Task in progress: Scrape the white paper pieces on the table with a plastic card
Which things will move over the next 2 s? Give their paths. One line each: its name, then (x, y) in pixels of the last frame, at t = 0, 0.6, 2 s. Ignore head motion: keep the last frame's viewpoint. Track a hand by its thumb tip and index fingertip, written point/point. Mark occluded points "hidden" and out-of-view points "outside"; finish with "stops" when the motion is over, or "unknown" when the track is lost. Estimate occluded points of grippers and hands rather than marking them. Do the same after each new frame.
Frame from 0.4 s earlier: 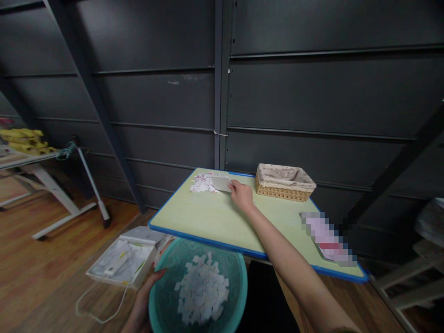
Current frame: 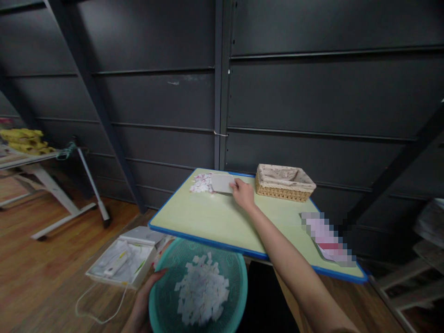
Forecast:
white plastic card: (222, 184) (226, 184) (226, 194)
right hand: (233, 184)/(233, 183) (236, 185)/(237, 185) (236, 190)/(236, 192)

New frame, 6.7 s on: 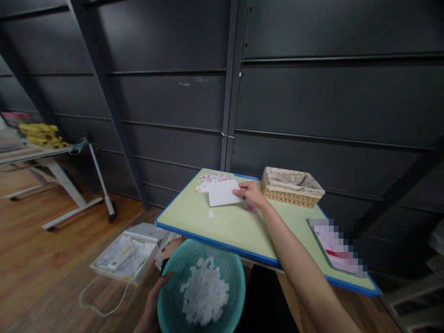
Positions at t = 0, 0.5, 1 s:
white plastic card: (223, 192) (223, 197) (221, 204)
left hand: (168, 259)/(167, 253) (166, 260)/(167, 255) (174, 272)/(173, 266)
right hand: (233, 192)/(239, 196) (232, 196)/(240, 198) (230, 202)/(237, 203)

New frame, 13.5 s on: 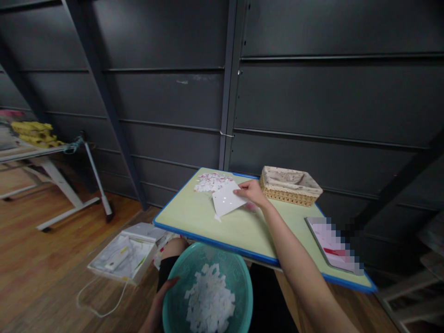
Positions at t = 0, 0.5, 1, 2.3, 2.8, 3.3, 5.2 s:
white plastic card: (228, 199) (231, 200) (230, 204) (237, 198) (238, 199) (232, 202) (223, 188)
left hand: (188, 246)/(183, 245) (191, 248)/(186, 246) (179, 274)/(182, 274) (182, 275)/(184, 274) (183, 274)/(184, 275) (182, 274)/(183, 273) (179, 274)/(179, 266)
right hand: (236, 192)/(243, 196) (238, 193)/(241, 197) (236, 197)/(240, 202) (245, 191)/(248, 196) (244, 193)/(246, 197) (240, 197)/(241, 200) (231, 188)/(231, 193)

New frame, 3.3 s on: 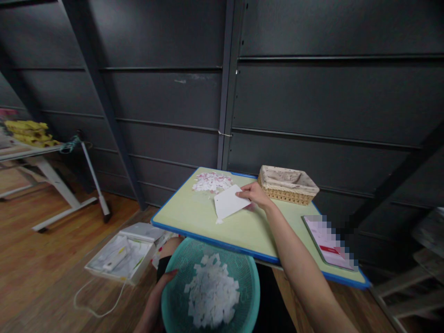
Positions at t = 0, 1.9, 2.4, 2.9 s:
white plastic card: (230, 202) (221, 187) (220, 189) (213, 209)
right hand: (237, 196)/(239, 199) (229, 188)/(229, 193) (228, 189)/(228, 194) (222, 204)/(226, 208)

